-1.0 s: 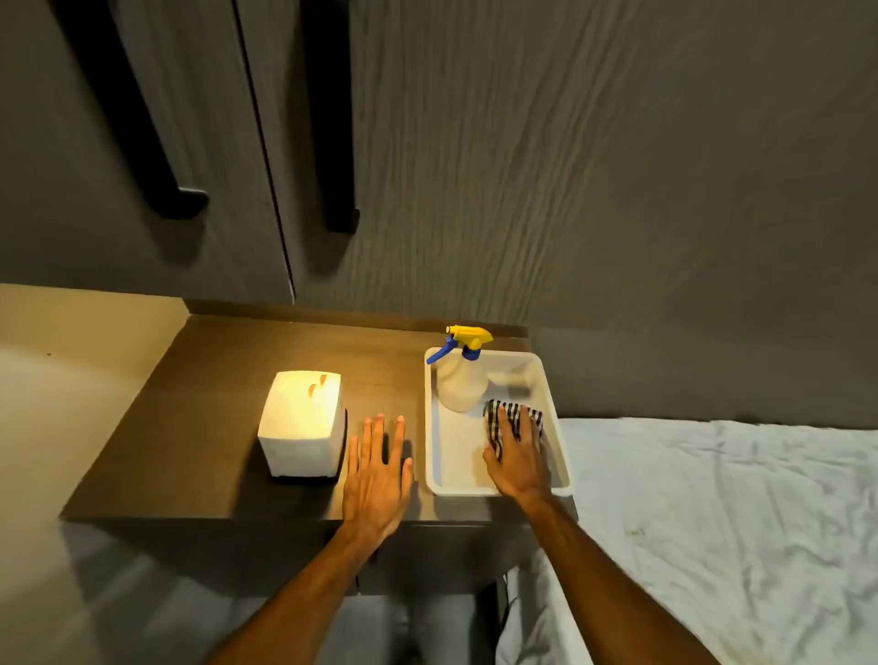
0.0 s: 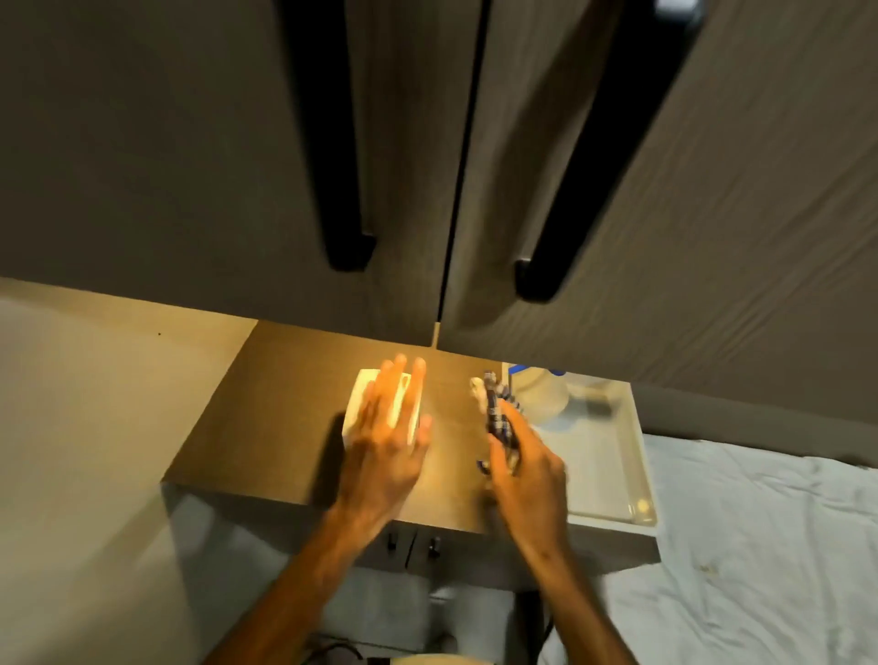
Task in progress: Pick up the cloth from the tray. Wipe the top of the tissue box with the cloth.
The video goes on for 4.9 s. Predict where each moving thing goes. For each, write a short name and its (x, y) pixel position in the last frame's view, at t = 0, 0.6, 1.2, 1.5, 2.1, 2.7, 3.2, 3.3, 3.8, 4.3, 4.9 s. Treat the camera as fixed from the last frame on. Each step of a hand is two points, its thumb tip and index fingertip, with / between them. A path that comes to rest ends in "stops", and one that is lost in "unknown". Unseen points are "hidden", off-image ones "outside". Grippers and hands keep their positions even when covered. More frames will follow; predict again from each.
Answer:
black and white checkered cloth: (498, 418) (397, 384) (406, 373) (389, 400) (389, 385) (406, 371) (404, 372) (414, 382) (416, 383) (402, 399) (397, 392)
left hand: (424, 418)/(412, 369) (361, 411)/(358, 376) (362, 403)/(361, 365) (370, 414)/(363, 368) (367, 411)/(365, 372) (365, 406)/(362, 368) (374, 406)/(362, 372) (380, 409)/(361, 369) (365, 401)/(361, 364) (379, 408)/(366, 366) (370, 403)/(360, 379)
right hand: (493, 438)/(508, 403) (382, 408)/(386, 367) (388, 390)/(401, 358) (363, 433)/(376, 388) (371, 409)/(380, 371) (391, 389)/(404, 356) (381, 386)/(405, 356) (387, 401)/(417, 370) (400, 410)/(418, 373) (389, 429)/(400, 386) (377, 415)/(384, 375)

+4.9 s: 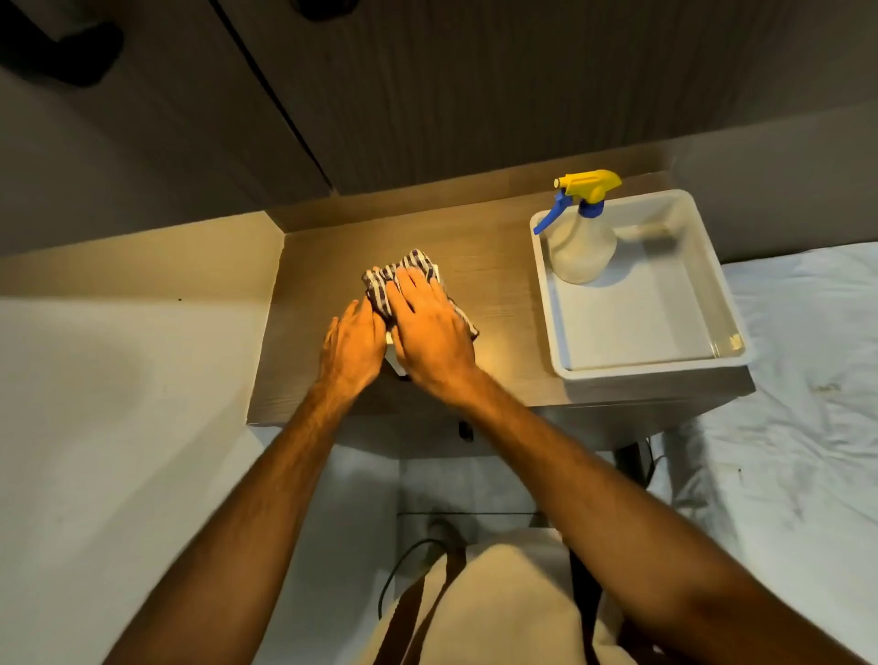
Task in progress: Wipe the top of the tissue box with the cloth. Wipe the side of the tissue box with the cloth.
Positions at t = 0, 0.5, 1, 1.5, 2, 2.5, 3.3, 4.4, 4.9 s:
black and white checkered cloth: (409, 289) (409, 281) (500, 332) (462, 306) (460, 314) (458, 312) (456, 301) (453, 292) (451, 279)
left hand: (388, 308)/(376, 289) (391, 308)/(382, 295) (386, 297)/(379, 268) (437, 275)/(432, 257) (431, 277)/(422, 250) (430, 276)/(423, 246) (425, 285)/(419, 255) (430, 278)/(426, 250) (430, 277)/(428, 251)
right hand: (395, 318)/(391, 276) (397, 301)/(394, 261) (506, 343)/(505, 324) (467, 317)/(478, 298) (452, 325)/(451, 307) (454, 324)/(451, 304) (456, 314)/(453, 305) (449, 308)/(449, 290) (448, 294)/(448, 277)

